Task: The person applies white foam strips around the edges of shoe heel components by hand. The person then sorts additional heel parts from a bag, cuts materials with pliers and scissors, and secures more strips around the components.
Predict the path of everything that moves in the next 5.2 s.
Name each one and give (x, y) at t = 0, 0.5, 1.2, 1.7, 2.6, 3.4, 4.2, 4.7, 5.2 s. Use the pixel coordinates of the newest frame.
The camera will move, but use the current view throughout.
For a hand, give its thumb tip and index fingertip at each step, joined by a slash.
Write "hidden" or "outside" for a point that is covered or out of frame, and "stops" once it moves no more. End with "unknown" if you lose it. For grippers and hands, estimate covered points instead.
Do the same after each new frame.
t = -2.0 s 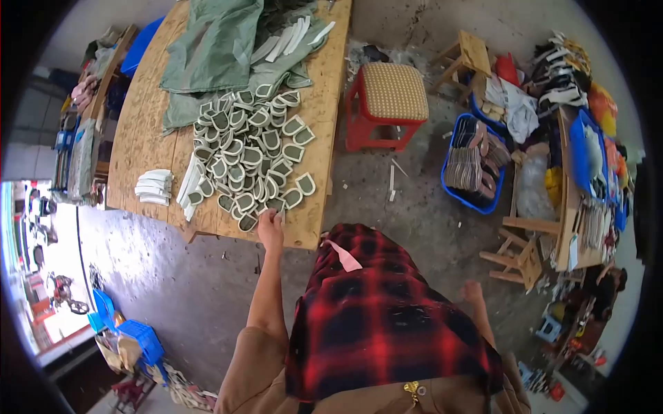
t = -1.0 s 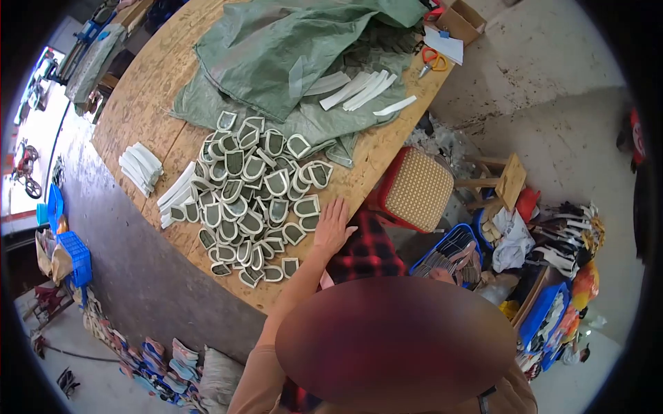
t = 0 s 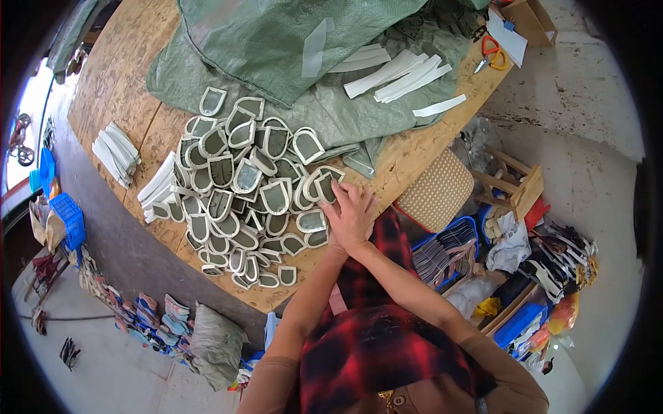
white foam strip: (439, 107) (439, 107) (439, 107) (439, 107) (439, 107) (439, 107) (441, 106) (498, 100) (498, 100)
left hand: (370, 226)/(371, 200) (368, 225)/(370, 200) (369, 224)/(375, 198) (368, 225)/(375, 201) (371, 220)/(372, 198) (378, 217)/(358, 195) (414, 192)/(391, 173) (451, 52)/(447, 44) (428, 12)/(424, 5)
right hand: (325, 204)/(337, 182) (324, 204)/(337, 184) (480, 93)/(483, 87) (466, 65)/(477, 55) (463, 69)/(474, 56) (489, 62)/(493, 56) (432, 116)/(435, 112) (526, 107)/(520, 101) (521, 101)/(519, 96)

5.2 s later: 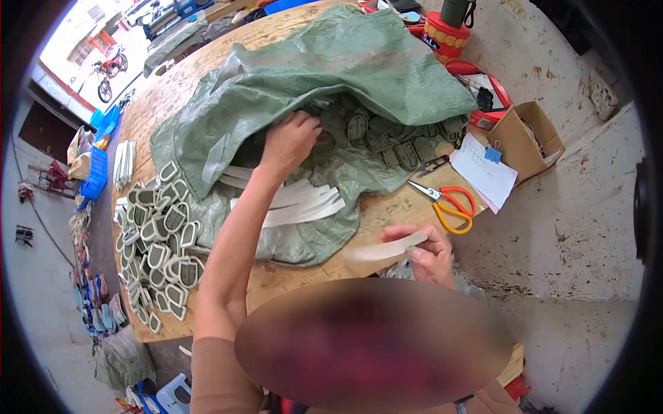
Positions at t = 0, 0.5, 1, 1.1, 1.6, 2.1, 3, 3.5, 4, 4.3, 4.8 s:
white foam strip: (386, 249) (343, 232) (357, 248) (360, 260) (309, 271) (315, 289) (325, 319) (329, 320) (306, 282) (286, 260) (304, 252)
olive green heel piece: hidden hidden (296, 149) (307, 183) (296, 258) (270, 266) (283, 301) (283, 302) (276, 263) (265, 272) (270, 301)
left hand: (316, 130)/(315, 123) (280, 112)/(280, 97) (285, 154)/(283, 147) (296, 186)/(295, 180) (294, 266)/(288, 243) (270, 265)/(277, 254) (289, 306)/(291, 292) (287, 307)/(289, 293) (257, 276)/(262, 254) (260, 274)/(252, 251) (272, 294)/(258, 284)
right hand: (413, 250)/(414, 242) (341, 215)/(335, 207) (363, 225)/(356, 222) (362, 225)/(356, 222) (314, 271)/(307, 264) (304, 288)/(301, 283) (282, 297)/(285, 297) (286, 301)/(290, 295) (283, 284)/(275, 243) (283, 287)/(278, 258) (283, 261)/(273, 264)

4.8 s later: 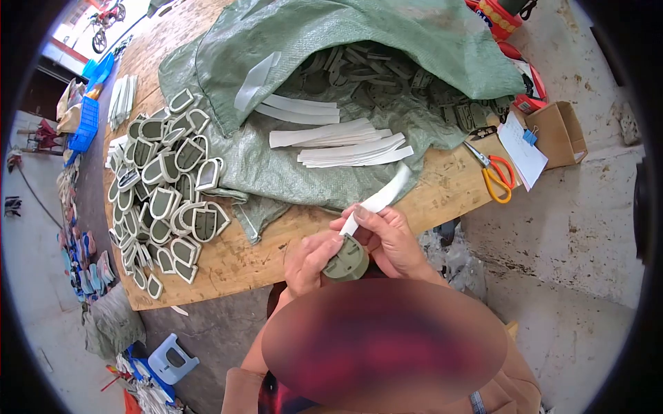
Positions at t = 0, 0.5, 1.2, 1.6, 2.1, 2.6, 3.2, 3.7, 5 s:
white foam strip: (379, 200) (384, 214) (381, 208) (372, 215) (362, 215) (363, 227) (358, 231) (349, 246) (351, 232)
olive green heel piece: (346, 260) (345, 238) (353, 221) (345, 245) (354, 225) (357, 231) (359, 228) (356, 247) (354, 237)
left hand: (343, 250)/(335, 238) (325, 237)/(334, 223) (346, 235)/(333, 209) (348, 238)/(339, 231) (340, 233)/(343, 222) (356, 234)/(350, 220) (354, 234)/(356, 219) (366, 256)/(366, 239) (362, 243)/(362, 233)
right hand: (363, 209)/(347, 212) (375, 215)/(359, 212) (368, 227)/(358, 204) (379, 217)/(361, 213) (376, 225)/(368, 214) (383, 213)/(366, 209) (376, 229)/(375, 213) (377, 246)/(374, 245) (368, 246)/(364, 220)

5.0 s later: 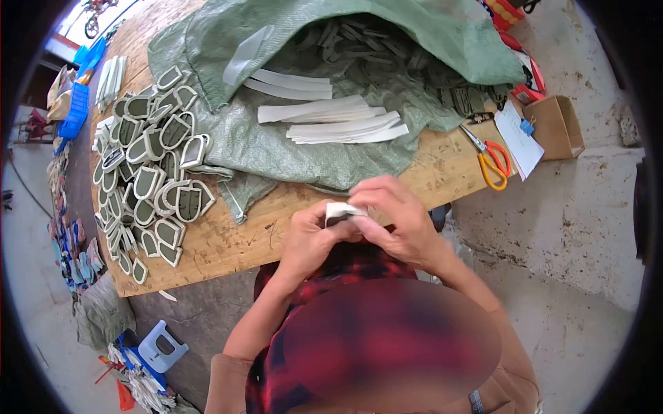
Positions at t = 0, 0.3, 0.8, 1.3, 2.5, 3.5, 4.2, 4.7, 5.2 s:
white foam strip: (342, 210) (344, 188) (363, 251) (368, 254) (365, 201) (360, 238) (356, 182) (353, 168) (346, 174)
olive green heel piece: (345, 216) (352, 203) (365, 233) (369, 234) (369, 221) (374, 246) (358, 202) (353, 189) (347, 194)
left hand: (353, 223)/(353, 212) (368, 202)/(368, 190) (344, 216)/(348, 215) (353, 233)/(355, 229) (358, 218)/(349, 218) (370, 249)/(368, 263) (361, 203)/(369, 210) (352, 192)/(361, 203) (347, 198)/(357, 209)
right hand: (360, 226)/(356, 197) (349, 224)/(365, 175) (368, 256)/(354, 201) (369, 257)/(358, 202) (362, 263)/(369, 194) (386, 277)/(360, 224) (386, 178)/(356, 161) (366, 195)/(364, 160) (360, 193)/(352, 170)

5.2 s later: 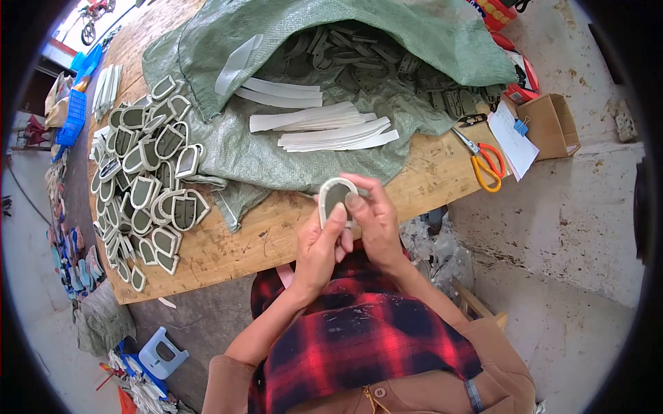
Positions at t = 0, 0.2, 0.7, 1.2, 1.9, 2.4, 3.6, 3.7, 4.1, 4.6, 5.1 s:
white foam strip: (336, 182) (335, 186) (346, 206) (357, 198) (349, 238) (348, 241) (351, 167) (350, 168) (356, 173) (350, 233) (343, 189)
olive green heel piece: (337, 202) (336, 206) (342, 222) (351, 215) (357, 245) (355, 251) (352, 188) (349, 189) (351, 195) (349, 211) (347, 204)
left hand: (336, 206)/(347, 216) (343, 217)/(347, 229) (343, 234)/(347, 244) (317, 206)/(343, 214) (344, 247)/(341, 245) (343, 247)/(340, 246) (348, 196)/(350, 198) (343, 198)/(347, 198) (345, 203)/(350, 202) (317, 187)/(340, 205) (341, 204)/(346, 188)
right hand: (349, 200)/(341, 178) (352, 189)/(336, 186) (339, 232)/(318, 203) (359, 212)/(357, 203) (345, 235)/(362, 239) (342, 236)/(352, 239) (376, 162)/(364, 180) (373, 169)/(362, 176) (350, 187)/(348, 168) (358, 185)/(339, 184) (361, 183)/(351, 173)

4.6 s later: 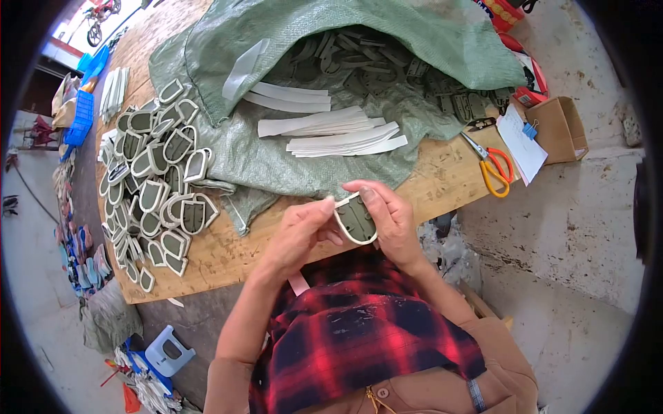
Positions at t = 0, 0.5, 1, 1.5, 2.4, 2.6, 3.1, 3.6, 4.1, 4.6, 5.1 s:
white foam strip: (357, 240) (351, 197) (345, 205) (339, 207) hidden hidden hidden hidden hidden hidden hidden
olive green heel piece: (356, 218) (355, 211) (345, 205) (339, 207) hidden hidden hidden hidden hidden hidden hidden
stack of white foam strips: (346, 143) (346, 143) (346, 143) (346, 143) (347, 147) (354, 156) stops
white foam strip: hidden hidden hidden hidden hidden (355, 152) (350, 153) (361, 114) (421, 186) (466, 155) (448, 139)
green woven sack: (336, 24) (336, 24) (336, 24) (336, 24) (336, 24) (336, 24) (336, 24) (336, 24) (336, 24) (336, 24) (375, 24)
left hand: (325, 195)/(348, 213) (349, 211)/(354, 195) (339, 216)/(337, 196) (331, 218)/(330, 202) (274, 190)/(265, 172) (318, 194)/(309, 179) (316, 192)/(302, 171) (341, 193)/(327, 170) (352, 107)/(346, 88) (423, 98)/(432, 82) (441, 37)/(450, 25)
right hand: (366, 193)/(347, 192) (369, 191)/(359, 181) (344, 199)/(335, 184) (349, 204)/(342, 186) (329, 154)/(333, 151) (339, 167)/(342, 161) (330, 167)/(330, 160) (381, 127)/(381, 126) (416, 152)/(407, 151) (455, 119)/(449, 120) (427, 156)/(434, 139)

